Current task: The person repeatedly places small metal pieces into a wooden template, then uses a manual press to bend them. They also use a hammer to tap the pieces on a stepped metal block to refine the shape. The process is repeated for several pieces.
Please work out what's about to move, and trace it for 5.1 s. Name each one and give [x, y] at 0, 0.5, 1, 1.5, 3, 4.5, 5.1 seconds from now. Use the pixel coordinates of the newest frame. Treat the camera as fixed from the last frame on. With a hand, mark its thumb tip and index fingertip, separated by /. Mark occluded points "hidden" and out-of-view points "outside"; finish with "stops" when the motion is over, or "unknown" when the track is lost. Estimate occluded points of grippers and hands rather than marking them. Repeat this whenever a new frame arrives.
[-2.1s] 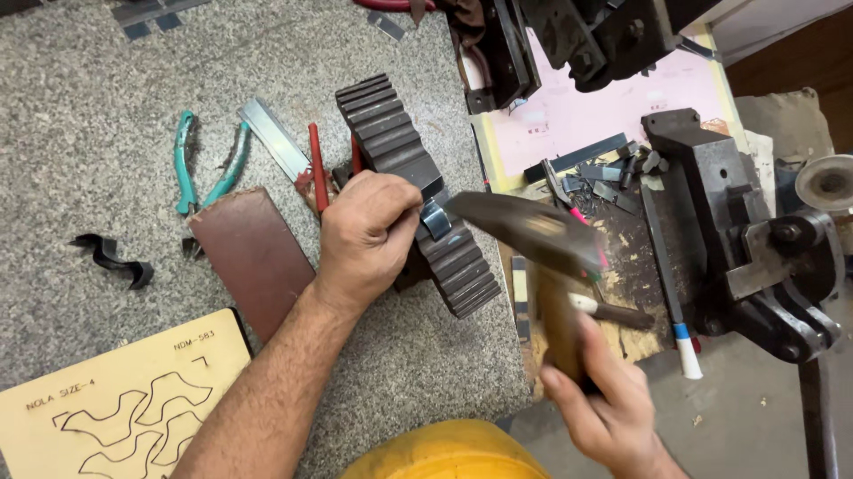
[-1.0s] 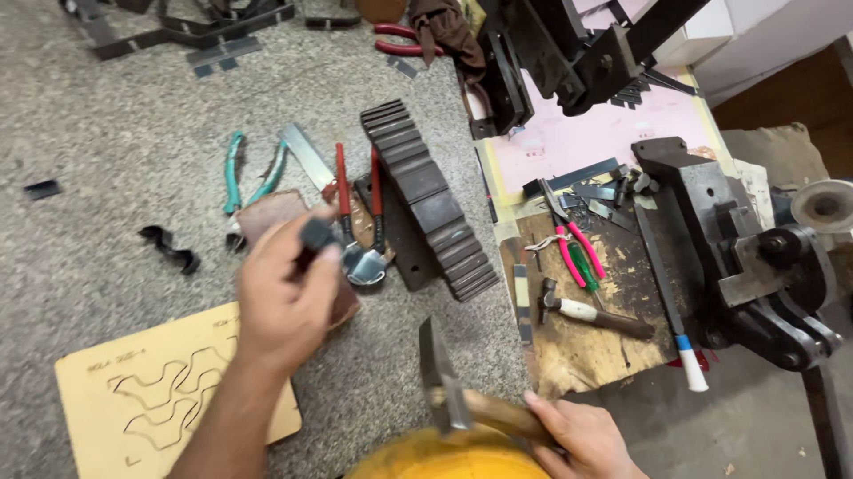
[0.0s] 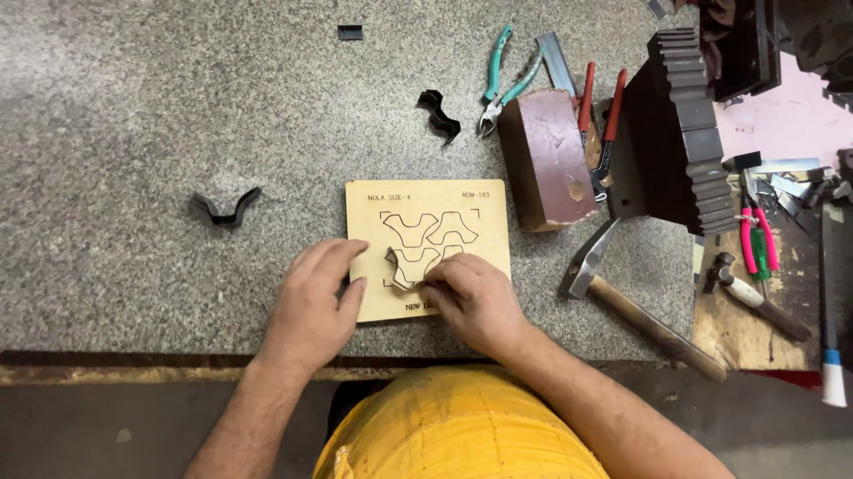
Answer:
large wooden-handled cross-peen hammer: [626, 309] [626, 309] [626, 309] [626, 309] [626, 309] [626, 309] [588, 344]
small bent steel strip: [407, 279] [410, 275] [415, 270] [417, 269] [415, 268] [483, 271] [660, 154]
left hand: [364, 278]/[362, 242] [380, 262]/[383, 261] [382, 260]/[390, 253] [386, 256]/[392, 251] [389, 260]/[396, 255] [479, 310]/[479, 288] [649, 159]/[646, 162]
right hand: [426, 295]/[431, 274] [437, 273]/[440, 262] [439, 271]/[440, 258] [436, 269]/[443, 259] [432, 286]/[424, 271] [503, 329]/[512, 301] [624, 406]/[612, 377]

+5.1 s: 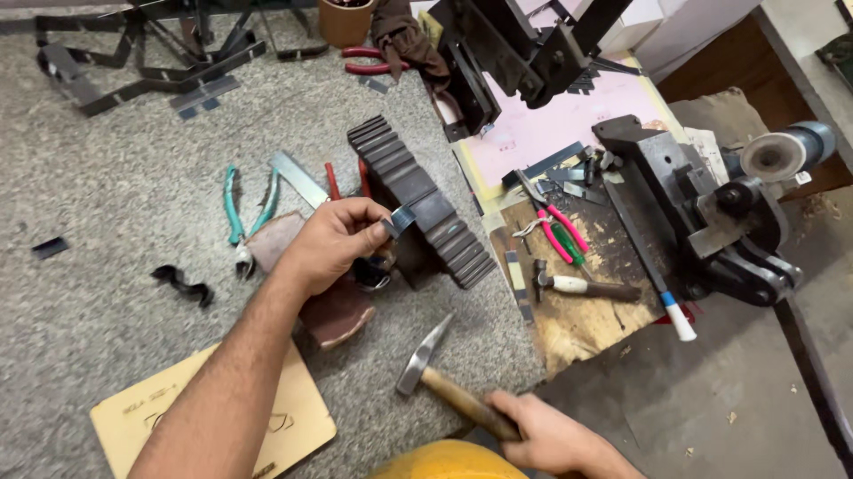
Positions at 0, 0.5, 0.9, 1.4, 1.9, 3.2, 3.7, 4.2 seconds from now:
large wooden-handled cross-peen hammer: [460, 397] [516, 278] [481, 219] [477, 215] [462, 206] [464, 342] [468, 335] [468, 335]
small bent steel strip: [397, 222] [401, 209] [402, 210] [402, 210] [396, 215] [231, 466] [222, 461] [229, 446]
left hand: [388, 232]/[392, 232] [396, 220]/[396, 219] [396, 220]/[395, 220] [394, 221]/[393, 219] [393, 224]/[392, 223] outside outside outside
right hand: [508, 447]/[492, 419] [529, 325]/[534, 267] [499, 261]/[491, 198] [501, 267]/[491, 204] [490, 260]/[477, 197] [469, 378]/[474, 350] outside/[221, 471] [251, 459]/[228, 450]

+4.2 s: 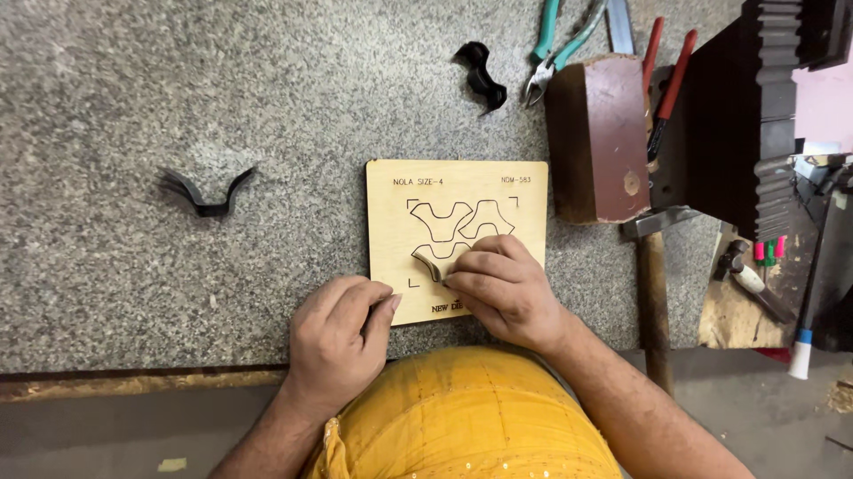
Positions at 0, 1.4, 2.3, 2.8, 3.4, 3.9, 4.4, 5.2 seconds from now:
large wooden-handled cross-peen hammer: [653, 286] [653, 286] [618, 317] [753, 358] [758, 338] [759, 349] [771, 344] [800, 373]
small bent steel strip: [437, 273] [478, 292] [720, 258] [749, 224] [739, 221] [742, 219] [746, 225] [754, 249]
left hand: [393, 297]/[383, 292] [451, 325]/[435, 289] [723, 286]/[732, 244] [750, 247]/[765, 201] [739, 247]/[762, 202] [731, 249]/[765, 202] [747, 246]/[767, 204] [759, 276]/[774, 232]
right hand: [455, 296]/[449, 278] [495, 322]/[501, 306] [656, 399]/[672, 374] [745, 446]/[761, 398] [764, 423]/[830, 383] [766, 427]/[823, 387] [774, 431]/[837, 391] [775, 449]/outside

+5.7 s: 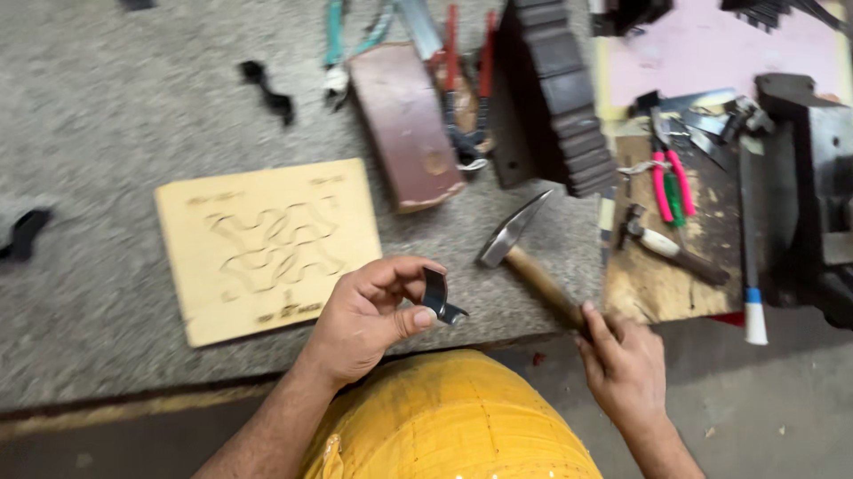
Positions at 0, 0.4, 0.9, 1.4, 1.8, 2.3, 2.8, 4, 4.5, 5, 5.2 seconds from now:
large wooden-handled cross-peen hammer: [544, 282] [567, 277] [567, 277] [567, 277] [567, 277] [567, 277] [567, 277] [540, 294] [536, 333] [594, 192] [587, 159]
small bent steel strip: [440, 298] [329, 342] [270, 291] [266, 289] [267, 285] [269, 284] [268, 286] [403, 256] [518, 130] [522, 124] [516, 127]
left hand: [432, 319]/[439, 277] [326, 362]/[325, 317] [222, 336]/[208, 330] [225, 328]/[213, 323] [227, 326]/[216, 321] [228, 325]/[218, 320] [227, 321]/[215, 315] [401, 249]/[407, 243] [524, 126]/[518, 126] [523, 117]/[517, 118] [518, 113]/[516, 115]
right hand: [578, 338]/[585, 303] [345, 368]/[343, 352] [296, 306]/[275, 295] [288, 301]/[269, 289] [289, 300]/[270, 285] [289, 302]/[272, 287] [290, 306]/[272, 287] [528, 299]/[559, 266] [546, 368]/[533, 314] [610, 201]/[613, 168] [610, 178]/[610, 100]

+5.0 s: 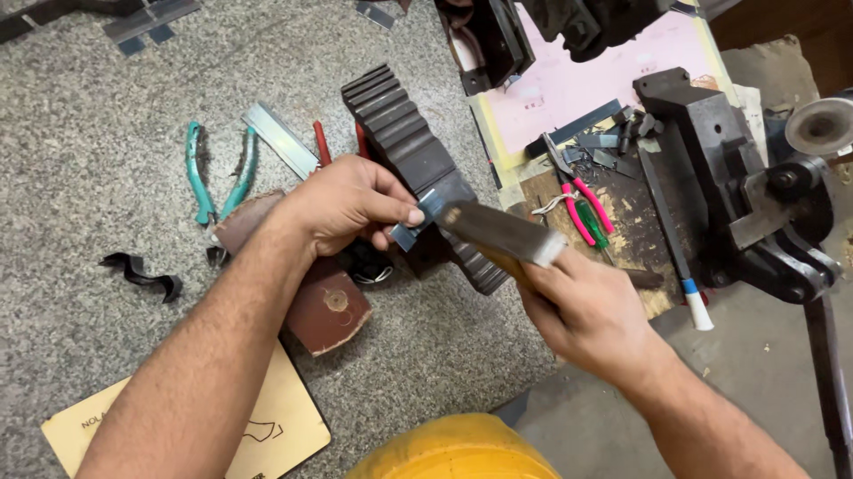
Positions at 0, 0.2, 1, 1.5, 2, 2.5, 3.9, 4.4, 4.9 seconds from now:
large wooden-handled cross-peen hammer: [513, 259] [491, 229] [547, 369] [442, 373] [467, 374] stops
small bent steel strip: [417, 221] [412, 226] [352, 332] outside outside outside outside outside outside
left hand: [415, 215]/[410, 214] [409, 213]/[408, 212] [334, 334]/[334, 316] outside outside outside outside outside outside
right hand: [524, 292]/[516, 265] [517, 270]/[490, 204] [540, 409]/[550, 353] [450, 405]/[447, 365] outside outside stops

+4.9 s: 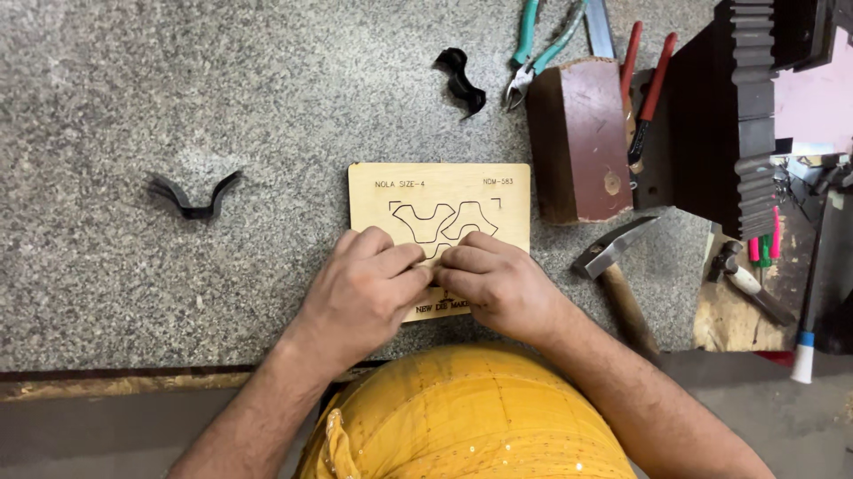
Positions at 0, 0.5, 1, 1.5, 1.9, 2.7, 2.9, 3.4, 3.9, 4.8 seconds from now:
large wooden-handled cross-peen hammer: [624, 295] [624, 295] [624, 295] [624, 295] [624, 295] [610, 300] [600, 303] hidden hidden hidden
small bent steel strip: [433, 277] [446, 273] [440, 270] [437, 273] [438, 273] [546, 275] [665, 316] [801, 276] outside outside
left hand: [422, 292]/[428, 275] [419, 281]/[428, 285] [419, 282]/[415, 290] [407, 273]/[418, 264] [411, 274]/[410, 272] [516, 301]/[530, 289] [632, 331]/[650, 317] outside outside [849, 247]/outside
right hand: [468, 292]/[435, 272] [467, 278]/[471, 254] [463, 275]/[463, 260] [465, 273]/[465, 261] [465, 273]/[465, 259] [599, 318]/[628, 293] [633, 339]/[654, 314] [838, 433]/outside [823, 469]/outside outside

